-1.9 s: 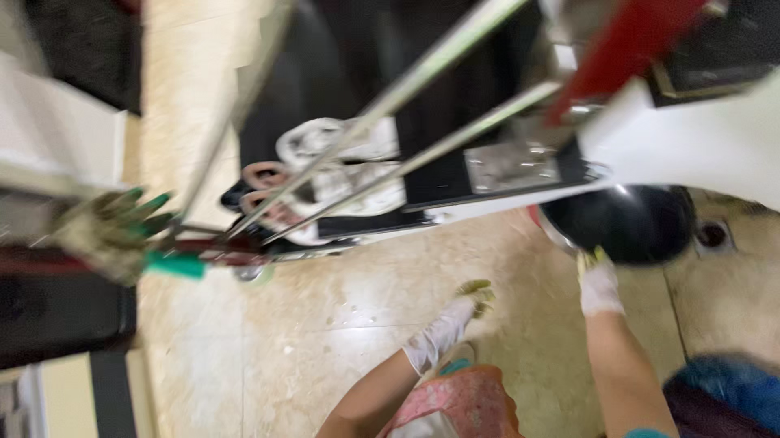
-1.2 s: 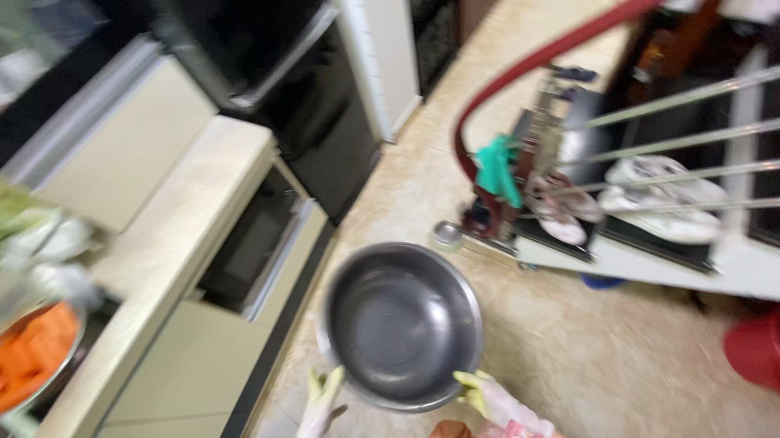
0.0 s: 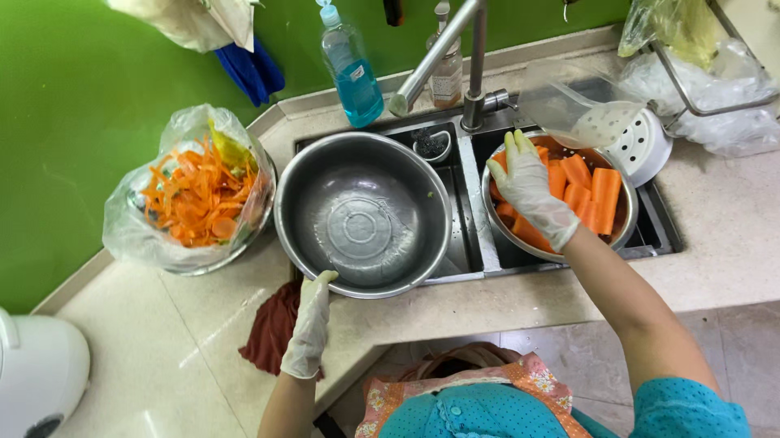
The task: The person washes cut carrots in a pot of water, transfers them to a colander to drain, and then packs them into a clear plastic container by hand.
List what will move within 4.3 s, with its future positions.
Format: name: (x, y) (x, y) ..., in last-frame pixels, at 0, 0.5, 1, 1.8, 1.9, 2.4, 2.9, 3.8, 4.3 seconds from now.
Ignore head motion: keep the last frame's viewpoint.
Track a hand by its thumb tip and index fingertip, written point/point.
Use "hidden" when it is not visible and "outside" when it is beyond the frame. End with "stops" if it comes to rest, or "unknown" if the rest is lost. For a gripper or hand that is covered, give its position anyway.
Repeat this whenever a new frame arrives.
large steel basin: (362, 214) (382, 244) (411, 276) stops
steel colander: (558, 195) (558, 195) (558, 195) (558, 195) (558, 195) (507, 234) (498, 204) hidden hidden
white perforated steamer tray: (626, 142) (626, 142) (626, 142) (580, 189) (585, 195) (607, 233) (577, 218) (285, 342) outside
faucet lever handle: (509, 102) (509, 110) (541, 171) stops
pile of cut carrots: (563, 195) (563, 195) (563, 195) (563, 195) (563, 195) (507, 236) (486, 197) hidden hidden
left hand: (335, 272)/(329, 263) (343, 270)/(345, 271) (385, 201)/(382, 195) (437, 213)/(420, 197) (436, 211)/(419, 196) (439, 200)/(422, 177) (455, 217)/(444, 179) (293, 376)/(293, 365) outside
right hand: (490, 163)/(510, 133) (482, 146)/(516, 108) (385, 180)/(383, 181) (617, 181)/(611, 188) (627, 184)/(624, 190) (654, 235)/(648, 239) (658, 252)/(637, 252) (345, 268)/(338, 272) outside

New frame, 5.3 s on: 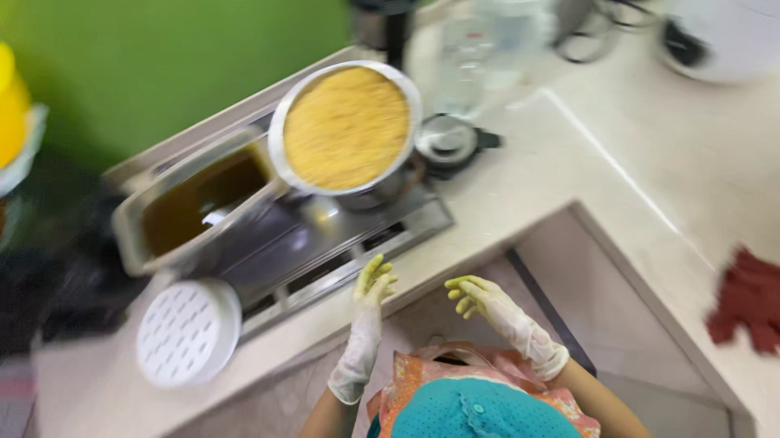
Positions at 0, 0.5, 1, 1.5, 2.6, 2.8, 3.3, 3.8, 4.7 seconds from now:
left hand: (382, 278)/(377, 259) (632, 336)/(650, 319) outside outside outside outside outside (776, 352)/(777, 345) outside
right hand: (463, 286)/(449, 288) outside outside outside outside outside outside outside outside

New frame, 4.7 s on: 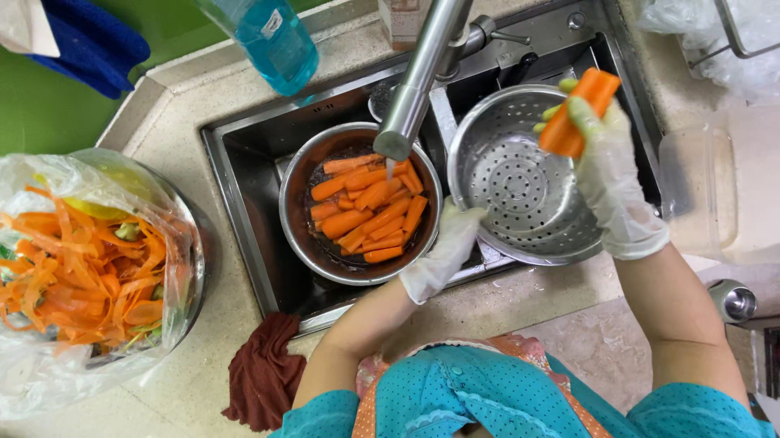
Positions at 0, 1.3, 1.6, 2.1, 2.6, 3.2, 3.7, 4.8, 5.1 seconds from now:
steel colander: (534, 174) (554, 173) stops
pile of cut carrots: (368, 207) (359, 186) (353, 186) (354, 190) (355, 190) (360, 199) stops
handful of cut carrots: hidden hidden hidden hidden hidden hidden hidden (422, 136) (541, 117)
left hand: (485, 213)/(474, 193) (365, 196)/(349, 191) (339, 186)/(309, 169) (351, 184)/(355, 188) (373, 167)/(352, 141) (376, 171)/(345, 146) (380, 194)/(369, 175) (418, 172)/(397, 123) (520, 154)/(509, 102)
right hand: (575, 102)/(570, 88) (361, 203)/(375, 196) (377, 169)/(405, 147) (368, 186)/(371, 188) (372, 184)/(388, 166) (393, 183)/(405, 184) (369, 177)/(378, 167) (418, 176)/(410, 133) (540, 142)/(532, 112)

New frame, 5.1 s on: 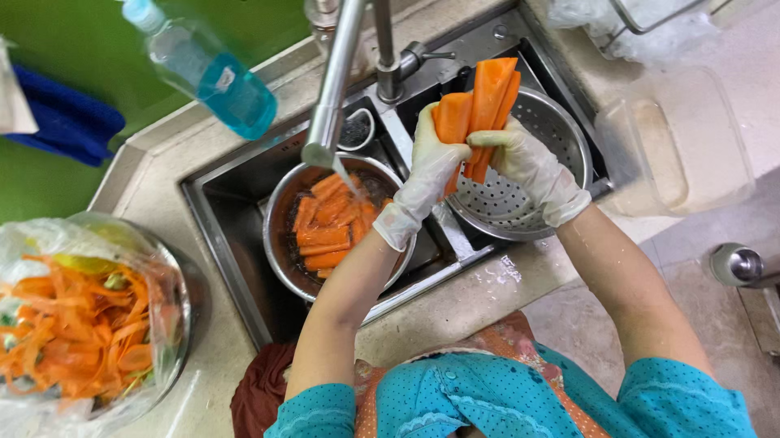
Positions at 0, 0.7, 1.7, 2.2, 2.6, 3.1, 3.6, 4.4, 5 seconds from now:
steel colander: (517, 164) (519, 137) (482, 151) stops
pile of cut carrots: (334, 224) (334, 224) (343, 210) (343, 224) (359, 206) (349, 193) (359, 200) (472, 158) (468, 159)
handful of cut carrots: (475, 116) (523, 134) (472, 170) (472, 170) (472, 170) (472, 170) (472, 170) hidden hidden
left hand: (465, 152)/(446, 109) (505, 214)/(480, 198) (333, 263)/(336, 209) (350, 225)/(344, 209) (359, 214)/(352, 189) (354, 216)/(342, 183) (364, 223)/(348, 177) (487, 179)/(464, 147) (330, 227)/(293, 204)
right hand: (474, 138)/(465, 112) (507, 154)/(517, 131) (349, 218)/(369, 210) (352, 214)/(362, 199) (368, 218)/(370, 195) (359, 208)/(358, 179) (369, 213)/(364, 182) (486, 171)/(487, 153) (391, 114)/(404, 83)

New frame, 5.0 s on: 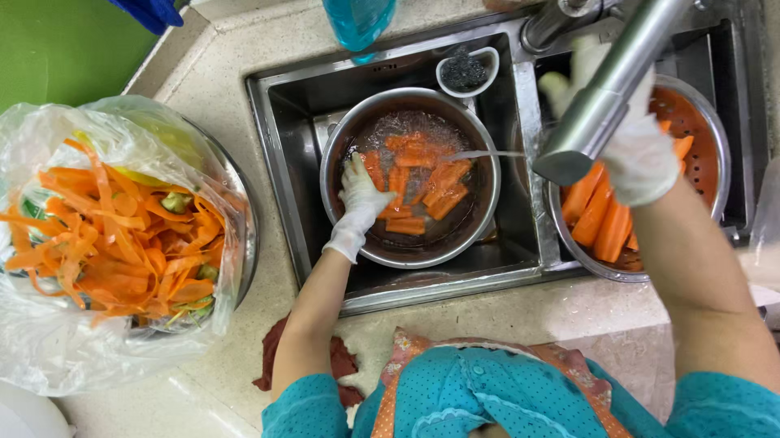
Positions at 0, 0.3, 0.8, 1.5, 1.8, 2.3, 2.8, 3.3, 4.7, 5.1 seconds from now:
left hand: (396, 195)/(353, 154) (418, 188)/(367, 156) (414, 194)/(409, 176) (699, 190)/(671, 110) (581, 187)/(585, 127) (419, 170)/(427, 124) (407, 253)/(399, 208) (413, 253)/(411, 221) (660, 187)/(651, 124) (773, 177)/(751, 102)
right hand: (548, 93)/(589, 55) (408, 182)/(398, 124) (412, 177)/(422, 163) (704, 151)/(714, 123) (665, 199)/(695, 166) (425, 170)/(457, 124) (409, 220)/(417, 175) (658, 163)/(727, 90) (778, 255)/outside outside

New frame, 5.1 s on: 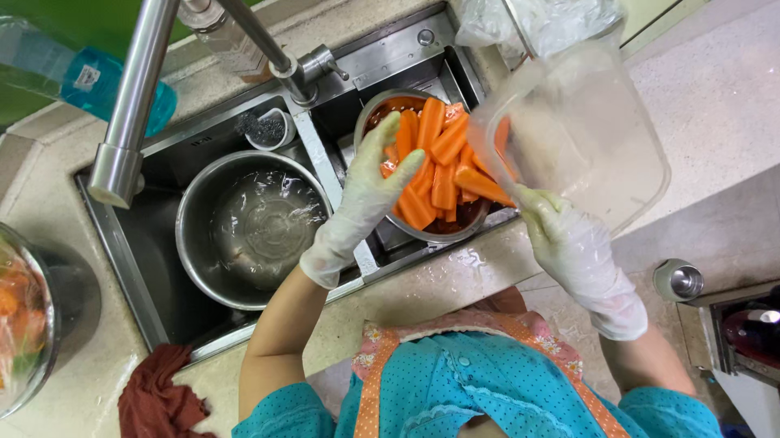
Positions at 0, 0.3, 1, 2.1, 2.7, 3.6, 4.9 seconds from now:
clear plastic container: (573, 140) (373, 212) (166, 254) (357, 302) (333, 323) (332, 334) (362, 285)
left hand: (419, 162)/(393, 116) (307, 256)/(261, 172) (217, 289)/(119, 280) (299, 307)/(287, 280) (336, 326)/(333, 307) (280, 326)/(270, 306) (326, 261)/(329, 253)
right hand: (529, 219)/(522, 195) (404, 258)/(372, 243) (481, 182)/(489, 126) (340, 308)/(334, 277) (345, 270)/(338, 258) (421, 120)/(466, 80) (378, 305)/(369, 286)

